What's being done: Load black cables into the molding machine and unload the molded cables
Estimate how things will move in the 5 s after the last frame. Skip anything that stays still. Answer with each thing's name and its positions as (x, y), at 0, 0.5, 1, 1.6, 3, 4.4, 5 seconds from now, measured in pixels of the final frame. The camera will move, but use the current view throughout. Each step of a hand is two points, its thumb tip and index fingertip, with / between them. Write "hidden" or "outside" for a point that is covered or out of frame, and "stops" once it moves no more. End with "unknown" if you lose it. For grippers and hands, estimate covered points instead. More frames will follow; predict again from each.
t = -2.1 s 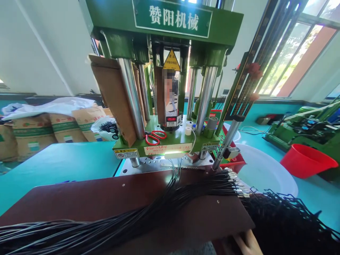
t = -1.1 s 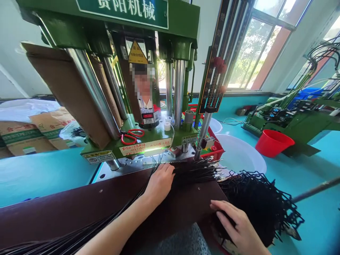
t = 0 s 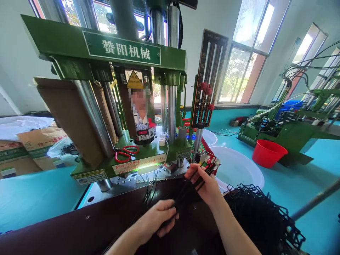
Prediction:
bunch of black cables: (183, 196) (180, 226) (185, 228) (179, 233) (177, 219) (171, 215) (171, 216)
left hand: (178, 209)/(176, 221) (185, 243)/(192, 247) (190, 219)/(191, 227) (179, 208)/(184, 214) (185, 210)/(182, 220) (179, 203)/(177, 212) (177, 204)/(175, 213)
right hand: (197, 169)/(191, 167) (176, 223)/(164, 211) (176, 203)/(165, 203) (166, 205)/(155, 205) (187, 206)/(183, 198) (188, 204)/(185, 195) (187, 209)/(183, 198)

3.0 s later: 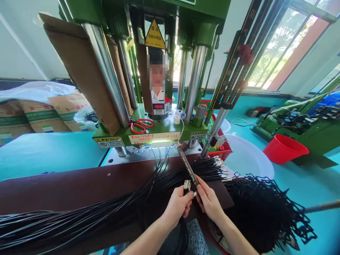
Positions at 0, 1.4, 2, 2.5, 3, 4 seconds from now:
bunch of black cables: (187, 193) (183, 188) (182, 189) stops
metal connector holder bar: (188, 169) (191, 173) (187, 174) (188, 176) stops
left hand: (196, 187)/(192, 194) (190, 180)/(188, 187) (188, 181)/(185, 187) (187, 180)/(181, 184) (185, 180)/(178, 184) (181, 176)/(175, 188)

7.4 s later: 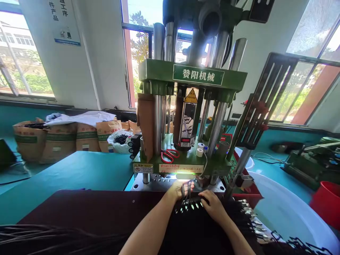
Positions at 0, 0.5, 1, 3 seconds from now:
right hand: (203, 199)/(199, 196) (203, 201)/(198, 196) (204, 200)/(198, 196) (182, 170)/(181, 169)

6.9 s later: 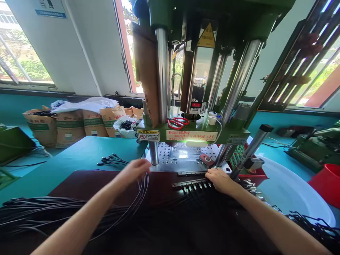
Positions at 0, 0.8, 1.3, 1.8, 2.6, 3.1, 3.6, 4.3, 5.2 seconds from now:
bunch of black cables: (198, 195) (205, 173) (197, 167) (197, 168) stops
bunch of black cables with molded plugs: (135, 172) (129, 165) stops
metal connector holder bar: (192, 183) (195, 152) hidden hidden hidden hidden hidden hidden hidden
left hand: (151, 167)/(150, 171) (212, 169)/(213, 175) (194, 154)/(196, 157) (187, 152)/(185, 151) (185, 149)/(182, 149) (181, 153)/(182, 152) (180, 152)/(182, 152) (185, 148)/(185, 149) (187, 147)/(188, 148)
right hand: (214, 180)/(208, 180) (201, 147)/(202, 149) unknown

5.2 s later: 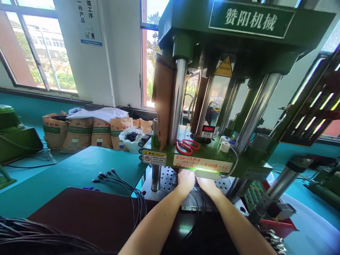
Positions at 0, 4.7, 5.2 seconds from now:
bunch of black cables: (199, 198) (208, 217) (208, 217)
right hand: (196, 172)/(193, 172) outside outside

